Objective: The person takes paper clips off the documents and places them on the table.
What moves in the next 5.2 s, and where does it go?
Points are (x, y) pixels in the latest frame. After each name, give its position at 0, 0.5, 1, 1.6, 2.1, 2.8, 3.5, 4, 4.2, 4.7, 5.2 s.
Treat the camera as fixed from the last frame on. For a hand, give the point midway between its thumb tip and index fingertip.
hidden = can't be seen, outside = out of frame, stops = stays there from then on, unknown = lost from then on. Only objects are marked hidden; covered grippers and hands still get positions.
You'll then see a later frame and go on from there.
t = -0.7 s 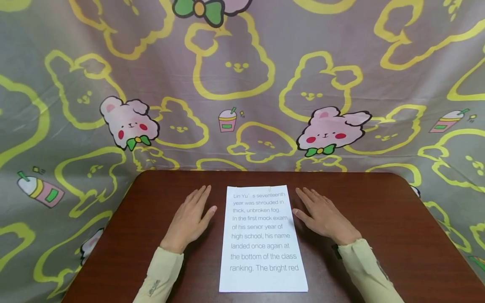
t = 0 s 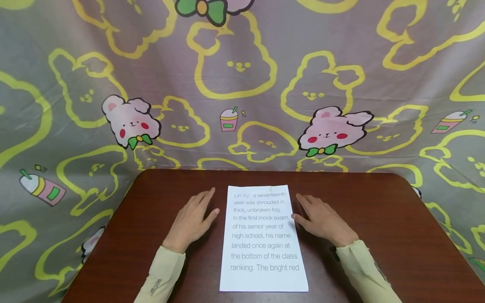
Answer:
yellow paper clip: (271, 189) (271, 189) (271, 189) (271, 189) (271, 189) (271, 189) (271, 189) (271, 189) (271, 189) (262, 182) (260, 182)
left hand: (215, 200) (218, 204) (219, 211) (223, 218) (225, 222) (227, 222) (227, 222) (227, 222) (225, 221) (223, 218) (220, 213)
right hand: (296, 207) (295, 211) (295, 214) (294, 216) (293, 218) (292, 218) (292, 217) (291, 221) (291, 219) (287, 211) (286, 209)

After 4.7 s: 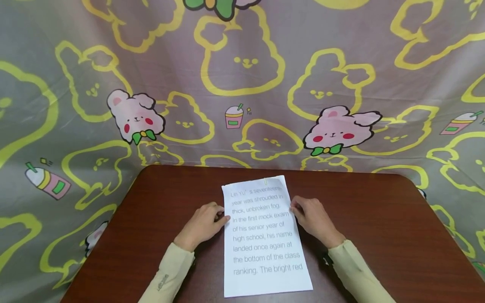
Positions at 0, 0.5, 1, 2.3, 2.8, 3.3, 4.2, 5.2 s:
stack of printed white papers: (261, 232) (260, 232) (259, 225) (259, 222) (260, 224) (261, 227) stops
yellow paper clip: (267, 181) (265, 180) (270, 174) (276, 168) (281, 170) (284, 174) (286, 176) (286, 178)
pale pink paper clip: hidden hidden (226, 177) (229, 171) (232, 171) (233, 173) (235, 174) (238, 175)
left hand: (226, 216) (223, 211) (222, 205) (223, 199) (223, 200) stops
right hand: (291, 210) (289, 208) (292, 203) (296, 191) (300, 186) (304, 181) (292, 174) (285, 179)

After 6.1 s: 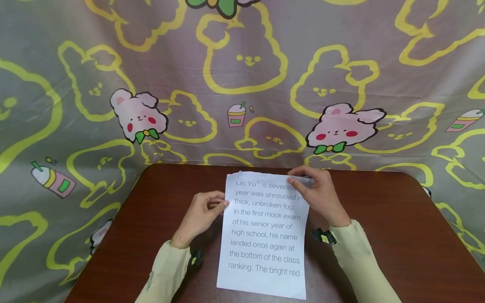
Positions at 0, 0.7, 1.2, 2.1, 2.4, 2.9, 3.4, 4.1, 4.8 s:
stack of printed white papers: (264, 231) (261, 230) (261, 229) (257, 223) stops
yellow paper clip: (289, 177) (296, 173) (305, 167) (309, 170) (313, 172) (318, 177) (321, 183) (320, 194) (319, 205)
pale pink paper clip: (241, 175) (239, 175) (239, 174) (233, 170) stops
left hand: (229, 202) (228, 201) (227, 201) (223, 198) stops
right hand: (288, 178) (296, 174) (305, 169) (309, 172) (312, 175) (316, 180) (321, 184) (320, 193) (319, 204)

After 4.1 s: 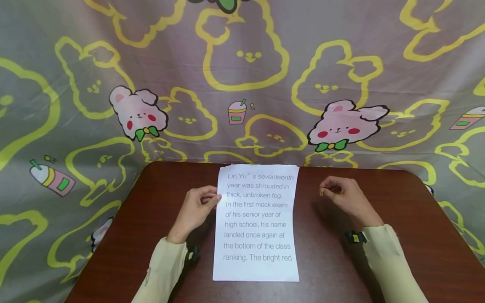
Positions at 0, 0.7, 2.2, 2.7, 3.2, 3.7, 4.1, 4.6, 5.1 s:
yellow paper clip: (321, 193) (319, 203) (321, 214) stops
right hand: (321, 192) (320, 202) (319, 212) (319, 210) (318, 204) (313, 197) (310, 195) (305, 194) (295, 190)

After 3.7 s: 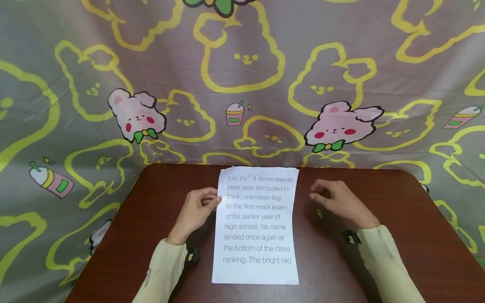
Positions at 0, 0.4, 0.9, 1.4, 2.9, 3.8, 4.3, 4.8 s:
right hand: (311, 197) (308, 195) (303, 194) (293, 189) (259, 178) (245, 172) (239, 173) (237, 175)

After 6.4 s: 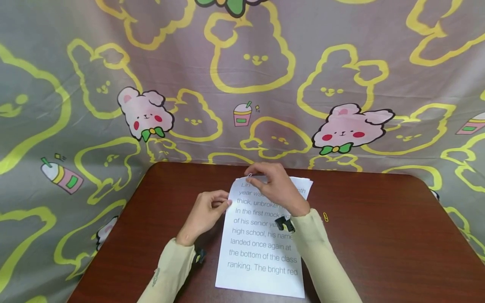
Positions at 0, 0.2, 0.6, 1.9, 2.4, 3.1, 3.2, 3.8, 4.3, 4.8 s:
stack of printed white papers: (262, 230) (261, 230) (261, 229) (258, 223) stops
pale pink paper clip: (249, 176) (252, 174) (257, 170) (286, 168) (300, 171) (311, 180) (312, 182) (312, 189) (311, 196) (312, 203)
right hand: (245, 179) (247, 178) (251, 173) (281, 172) (296, 174) (308, 184) (308, 186) (310, 193) (309, 199) (310, 206)

